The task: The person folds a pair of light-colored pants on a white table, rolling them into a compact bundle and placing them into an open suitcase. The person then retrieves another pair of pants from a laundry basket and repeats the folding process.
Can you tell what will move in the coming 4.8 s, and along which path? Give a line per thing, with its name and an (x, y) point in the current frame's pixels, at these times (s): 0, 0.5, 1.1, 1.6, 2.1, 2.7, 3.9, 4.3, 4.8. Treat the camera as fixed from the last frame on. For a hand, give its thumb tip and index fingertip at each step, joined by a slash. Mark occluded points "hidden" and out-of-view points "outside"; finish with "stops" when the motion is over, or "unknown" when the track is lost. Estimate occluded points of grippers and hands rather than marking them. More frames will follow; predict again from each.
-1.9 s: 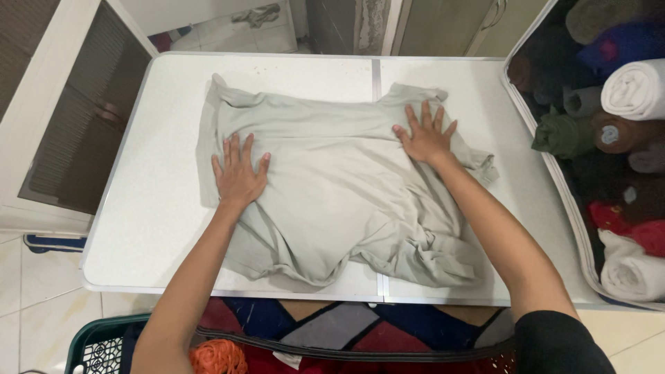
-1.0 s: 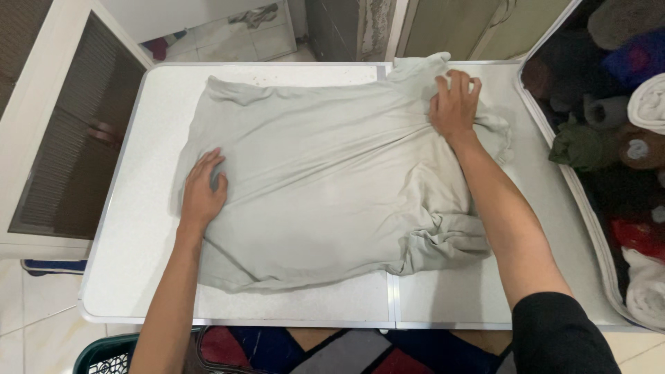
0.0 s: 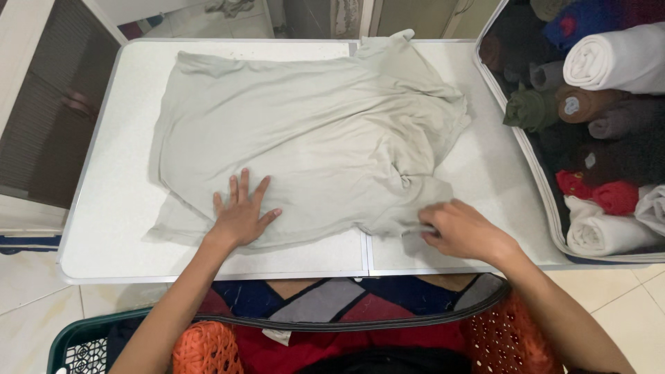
pale gray-green T-shirt: (301, 149) (304, 149) (307, 190) (303, 189) (296, 181) (295, 183) (308, 183) (296, 168) (294, 198)
left hand: (278, 210)/(265, 177) (197, 204)/(190, 187) (158, 276)/(144, 274) (241, 126)/(234, 111) (225, 113)/(199, 98) (224, 112)/(198, 98) (198, 93)/(191, 83) (178, 95)/(163, 83) (170, 184)/(174, 166)
right hand: (426, 240)/(427, 236) (414, 247)/(414, 212) (434, 283)/(436, 283) (360, 109)/(366, 91) (355, 66)/(368, 51) (366, 40)/(365, 29) (406, 86)/(410, 71) (409, 30)/(405, 18) (430, 166)/(402, 154)

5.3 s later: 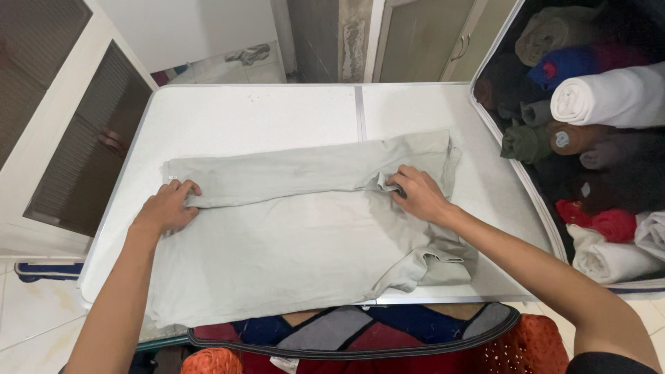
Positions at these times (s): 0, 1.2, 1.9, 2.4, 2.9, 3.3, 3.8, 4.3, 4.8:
pale gray-green T-shirt: (310, 225) (306, 225) (312, 226) (314, 208) (316, 189) stops
left hand: (193, 215)/(195, 196) (238, 187)/(224, 164) (234, 178)/(222, 159) (264, 166)/(242, 145) (268, 149)/(250, 131) (267, 148)/(249, 131) (263, 147)/(249, 132) (276, 158)/(278, 146) (411, 255)/(426, 227)
right hand: (391, 196)/(389, 183) (412, 210)/(435, 216) (410, 182)/(428, 174) (395, 146)/(412, 129) (399, 131)/(413, 115) (400, 131)/(412, 114) (400, 132)/(413, 115) (435, 198)/(431, 175) (451, 232)/(452, 227)

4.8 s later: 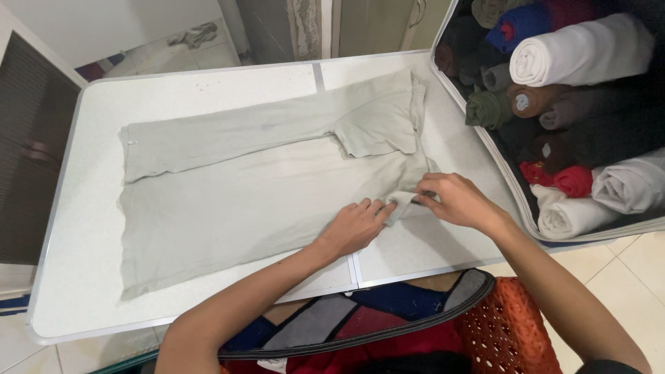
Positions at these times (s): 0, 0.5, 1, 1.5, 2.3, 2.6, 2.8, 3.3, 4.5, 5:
pale gray-green T-shirt: (277, 175) (282, 175) (283, 175) (284, 176) (286, 183) (284, 183) (284, 184) (286, 194) (291, 188) (291, 177)
left hand: (382, 230)/(393, 200) (377, 231)/(396, 208) (379, 230)/(384, 219) (384, 238)/(396, 208) (361, 263)/(364, 222) (256, 274)/(270, 248) (193, 296)/(206, 268) (140, 309)/(143, 298) (139, 252)/(141, 243) (140, 221)/(137, 222)
right hand: (418, 202)/(419, 197) (443, 199)/(441, 205) (441, 212)/(435, 203) (465, 211)/(447, 201) (428, 235)/(433, 228) (430, 221)/(434, 218) (422, 217)/(429, 215) (419, 242)/(421, 238) (399, 168)/(403, 166) (380, 135)/(380, 133)

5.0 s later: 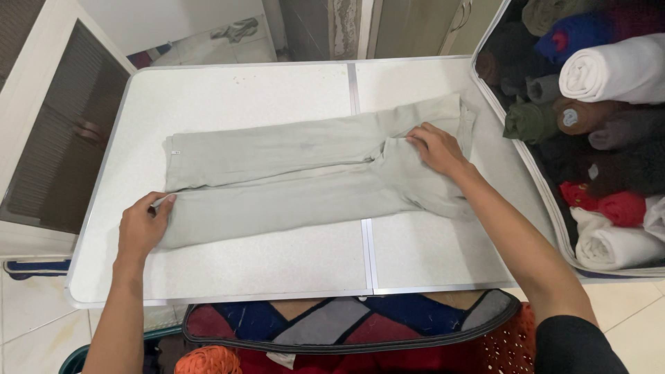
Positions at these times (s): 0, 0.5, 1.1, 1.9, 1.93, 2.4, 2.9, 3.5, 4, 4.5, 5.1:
pale gray-green T-shirt: (318, 173) (317, 169) (315, 169) (322, 175) (322, 174) (321, 177) (322, 175) (323, 177) (321, 177) (321, 178) (318, 192)
left hand: (172, 202)/(169, 202) (174, 182)/(167, 181) (207, 211)/(201, 190) (250, 205)/(256, 185) (260, 204)/(267, 183) (295, 211)/(294, 182) (256, 195)/(245, 173) (221, 190)/(203, 173) (207, 248)/(202, 224) (172, 247)/(176, 226) (156, 255)/(159, 244)
right hand: (412, 139)/(412, 138) (419, 118)/(422, 112) (448, 191)/(472, 185) (418, 194)/(428, 161) (408, 195)/(414, 161) (390, 195)/(394, 163) (407, 188)/(405, 161) (417, 181)/(421, 155) (383, 221)/(376, 185) (427, 221)/(418, 195) (475, 220)/(457, 212)

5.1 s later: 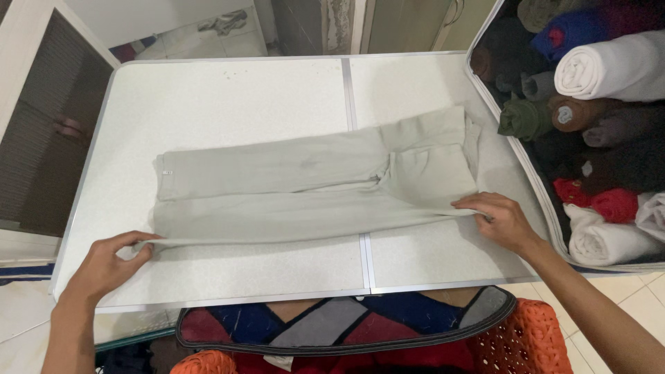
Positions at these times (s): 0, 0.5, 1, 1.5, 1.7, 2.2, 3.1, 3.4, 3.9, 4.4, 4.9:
pale gray-green T-shirt: (317, 188) (326, 218) (328, 232) (330, 233) (323, 207) (313, 160) (309, 165) (309, 164) (306, 165) (316, 166) (311, 162)
left hand: (151, 254)/(154, 243) (128, 256)/(129, 260) (136, 303)/(138, 305) (243, 235)/(226, 214) (244, 211)/(223, 190) (222, 159)/(202, 141) (212, 162)/(197, 143) (213, 162)/(198, 141) (197, 154)/(190, 146) (178, 146)/(178, 134) (158, 156)/(152, 147)
right hand: (476, 215)/(458, 207) (509, 210)/(496, 206) (529, 250)/(509, 245) (427, 197)/(429, 168) (411, 169)/(416, 140) (405, 124)/(410, 102) (466, 165)/(459, 152) (424, 165)/(423, 141) (426, 122)/(435, 121) (437, 104)/(432, 93) (464, 108)/(464, 98)

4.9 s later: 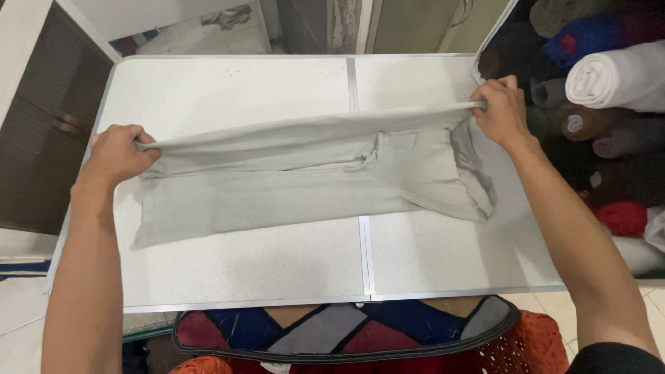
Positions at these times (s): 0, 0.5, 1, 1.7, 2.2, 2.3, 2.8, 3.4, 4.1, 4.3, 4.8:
pale gray-green T-shirt: (315, 166) (324, 192) (319, 216) (323, 227) (323, 215) (322, 213) (326, 205) (318, 140) (312, 170) (312, 172) (316, 164)
left hand: (156, 159)/(149, 150) (153, 242)/(149, 230) (152, 271)/(146, 262) (186, 244)/(184, 234) (245, 211)/(226, 185) (238, 205)/(223, 180) (182, 203)/(169, 181) (141, 152)/(145, 141) (234, 169)/(197, 156) (230, 156)/(193, 144) (236, 107)/(216, 89)
right hand: (473, 112)/(475, 102) (512, 193)/(510, 181) (512, 240)/(508, 230) (489, 221)/(484, 204) (422, 196)/(422, 168) (424, 195)/(424, 168) (455, 196)/(456, 168) (488, 169)/(486, 154) (418, 195)/(410, 166) (410, 193)/(402, 166) (384, 257)/(368, 223)

